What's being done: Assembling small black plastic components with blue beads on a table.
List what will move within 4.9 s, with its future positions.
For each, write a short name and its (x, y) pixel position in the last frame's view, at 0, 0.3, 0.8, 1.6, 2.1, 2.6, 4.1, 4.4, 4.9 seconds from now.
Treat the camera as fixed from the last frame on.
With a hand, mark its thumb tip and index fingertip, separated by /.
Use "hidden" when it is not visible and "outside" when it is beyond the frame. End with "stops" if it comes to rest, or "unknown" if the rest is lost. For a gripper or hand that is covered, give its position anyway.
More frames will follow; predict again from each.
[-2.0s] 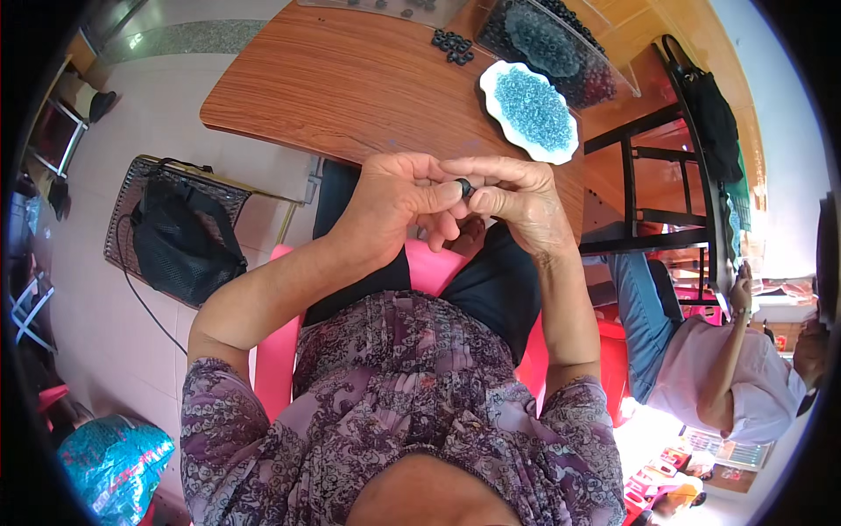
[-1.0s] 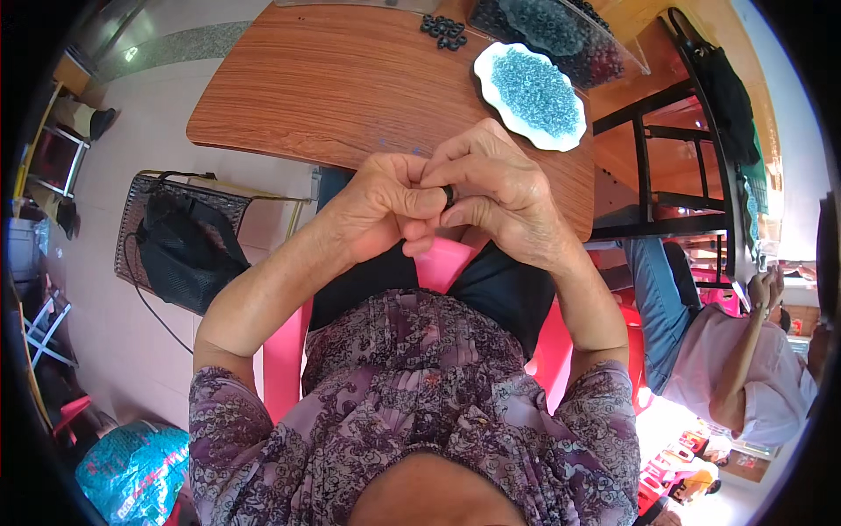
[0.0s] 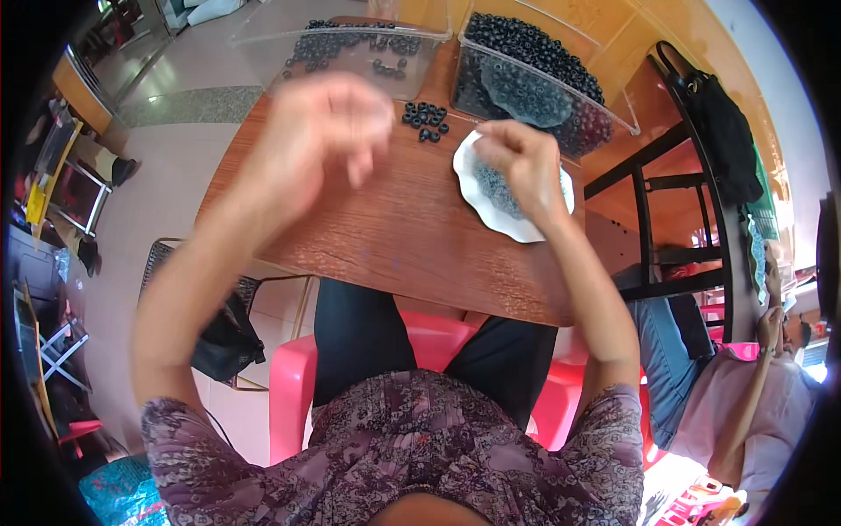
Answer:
black plastic cord lock: hidden hidden hidden (452, 141) (404, 213) (386, 239) (391, 260) (365, 239) (385, 256)
small bluish metal spring: hidden hidden hidden hidden (425, 212) (395, 242) hidden hidden hidden
left hand: (390, 117)/(386, 114) outside (412, 133)/(424, 118) (445, 147)/(453, 135) (394, 207)/(406, 197) (384, 245)/(391, 226) (387, 268)/(393, 252) (368, 244)/(375, 240) (373, 252)/(389, 248)
right hand: (484, 147)/(483, 134) (467, 112)/(466, 111) (450, 121)/(450, 117) (486, 152)/(488, 147) (422, 224)/(431, 211) (404, 251)/(401, 238) (403, 272)/(401, 262) (404, 277)/(407, 267) (401, 288)/(395, 274)

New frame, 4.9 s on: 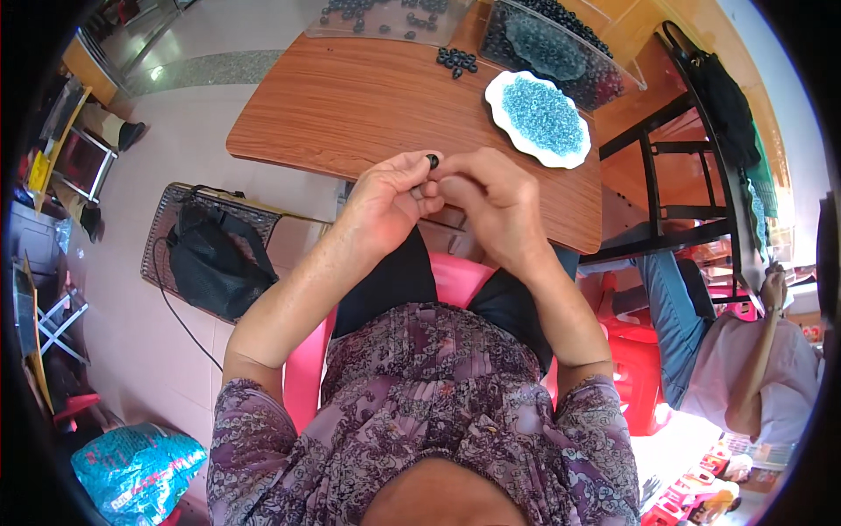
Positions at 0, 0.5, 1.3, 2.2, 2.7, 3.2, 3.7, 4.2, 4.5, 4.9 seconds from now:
black plastic cord lock: (432, 162) (450, 178) (427, 165) (423, 170) (439, 168) (452, 184) (455, 191) (458, 199) (463, 214) (464, 216)
small black plastic plunger: hidden hidden (416, 192) (441, 191) (455, 190) (471, 186) (465, 197) (468, 203) (471, 217) hidden
left hand: (422, 156)/(436, 156) (440, 175)/(450, 173) (414, 162)/(433, 165) (412, 168)/(435, 169) (426, 168)/(441, 162) (443, 185)/(452, 176) (450, 192)/(456, 184) (456, 199)/(460, 195) (461, 211)/(465, 210) (463, 217)/(464, 213)
right hand: (450, 185)/(447, 168) (459, 186)/(464, 155) (440, 199)/(430, 186) (428, 218)/(418, 204) (458, 198)/(459, 183) (476, 195)/(481, 177) (468, 207)/(475, 190) (467, 215)/(467, 181) (472, 226)/(459, 200) (464, 223)/(461, 212)

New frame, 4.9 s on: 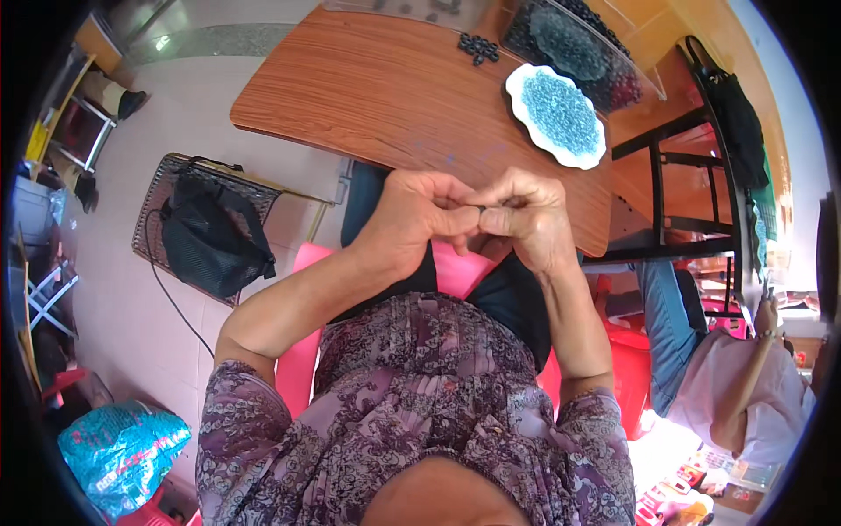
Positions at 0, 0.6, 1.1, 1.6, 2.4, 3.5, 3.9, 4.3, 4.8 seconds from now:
black plastic cord lock: (480, 209) (469, 26) hidden hidden hidden hidden hidden hidden hidden
left hand: (478, 210)/(479, 206) (468, 24)/(461, 18) outside (430, 48)/(442, 37) (437, 54)/(435, 50) (509, 112)/(513, 119) (546, 133)/(553, 123) (551, 120)/(542, 125) (529, 121)/(533, 117)
right hand: (478, 217)/(477, 205) (556, 145)/(554, 134) (551, 139)/(544, 131) (549, 144)/(547, 137) (548, 143)/(548, 143) (558, 144)/(562, 133) (557, 135)/(559, 128) (561, 136)/(566, 128) (565, 146)/(569, 136)

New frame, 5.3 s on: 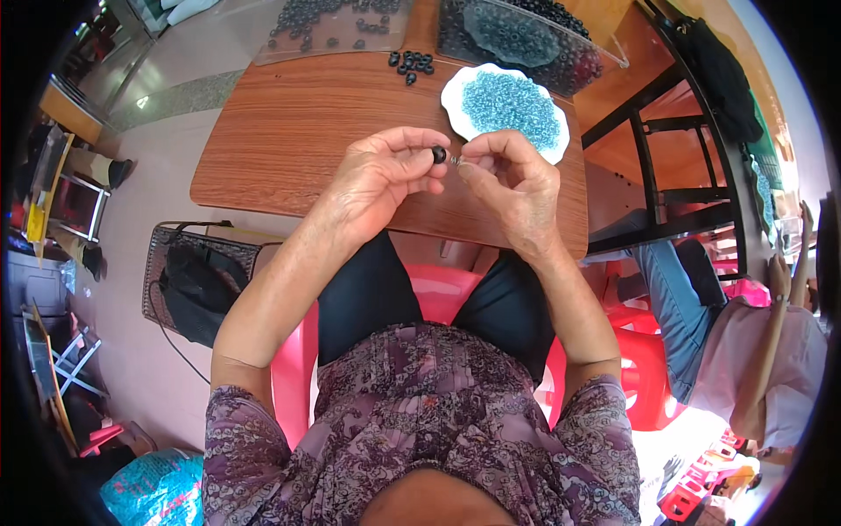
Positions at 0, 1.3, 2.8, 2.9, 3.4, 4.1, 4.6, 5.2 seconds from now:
black plastic cord lock: (439, 154) (406, 173) (352, 94) (370, 96) (366, 104) (371, 108) (381, 106) (405, 160)
left hand: (431, 152)/(443, 141) (398, 170)/(408, 162) (351, 95)/(360, 94) (362, 95)/(372, 95) (358, 102)/(366, 104) (364, 104)/(372, 104) (372, 105)/(379, 103) (397, 158)/(404, 153)
right hand: (464, 170)/(469, 150) (412, 174)/(418, 163) (451, 63)/(445, 59) (462, 65)/(456, 62) (584, 4)/outside (497, 8)/(500, 4) outside (456, 150)/(441, 154)

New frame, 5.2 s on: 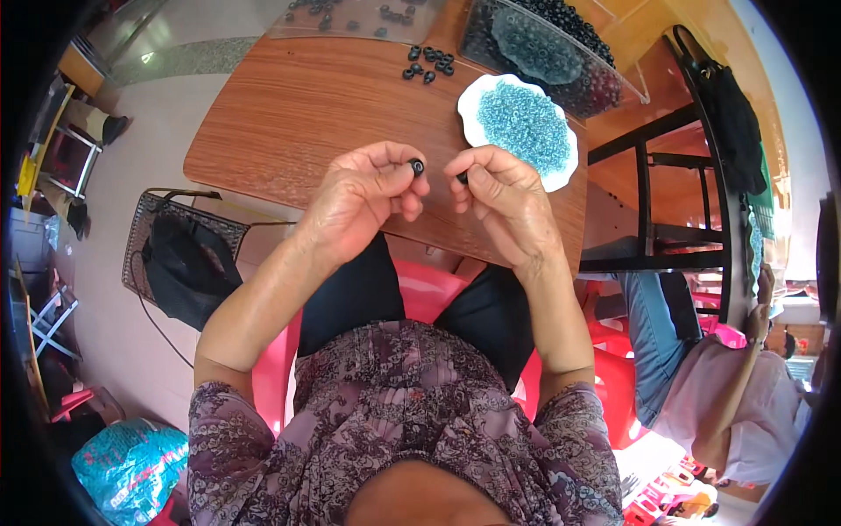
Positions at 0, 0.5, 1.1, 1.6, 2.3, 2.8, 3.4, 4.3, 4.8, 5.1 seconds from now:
black plastic cord lock: (417, 167) (432, 199) (434, 223) (424, 246) (453, 300) (499, 351) (473, 348) (451, 374) (451, 367) (450, 361)
small black plastic plunger: (463, 178) (450, 201) (446, 231) (436, 252) (467, 305) (506, 357) (477, 355) hidden hidden hidden
left hand: (409, 164)/(416, 159) (425, 201)/(434, 189) (428, 230)/(435, 213) (420, 257)/(427, 238) (456, 313)/(461, 290) (497, 353)/(503, 339) (470, 349)/(481, 337) (447, 372)/(449, 369) (449, 361)/(464, 360) (450, 347)/(464, 350)
right hand: (472, 167)/(455, 167) (457, 206)/(461, 188) (451, 244)/(459, 224) (438, 264)/(448, 246) (467, 319)/(456, 259) (499, 368)/(503, 337) (476, 364)/(466, 330) (451, 380)/(441, 361) (456, 372)/(461, 358) (462, 363)/(465, 351)

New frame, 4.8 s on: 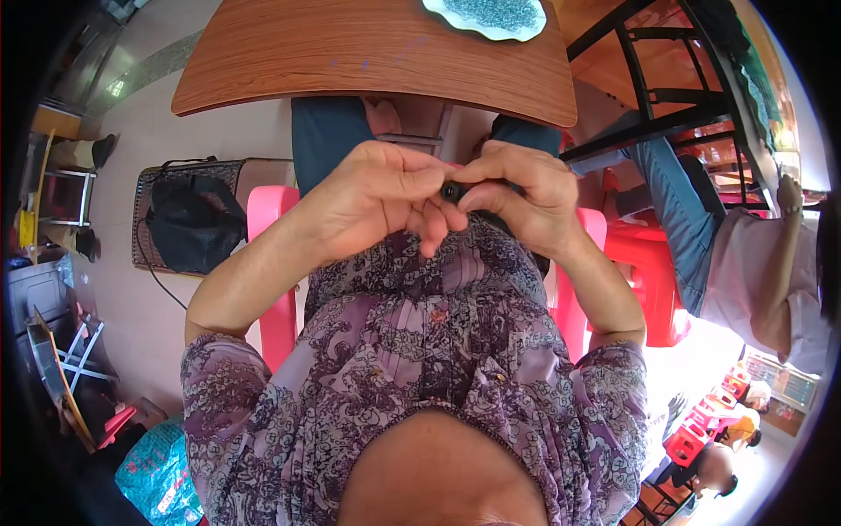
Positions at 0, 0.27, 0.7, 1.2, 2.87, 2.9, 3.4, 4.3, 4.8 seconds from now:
black plastic cord lock: (452, 191) (449, 183) (442, 178) (475, 159) hidden hidden hidden hidden hidden
black plastic cord lock: hidden hidden hidden hidden hidden hidden hidden (439, 59) (416, 65)
left hand: (444, 172)/(466, 183) (441, 157)/(464, 173) (436, 144)/(446, 138) (409, 120)/(437, 111) outside outside outside (421, 51)/(436, 57) (401, 56)/(413, 61)
right hand: (460, 201)/(461, 176) (465, 187)/(462, 165) (446, 192)/(435, 159) (463, 170)/(469, 143) (468, 141)/(460, 128) (464, 143)/(455, 130) (445, 158)/(438, 146) (446, 70)/(439, 45) (426, 78)/(428, 49)

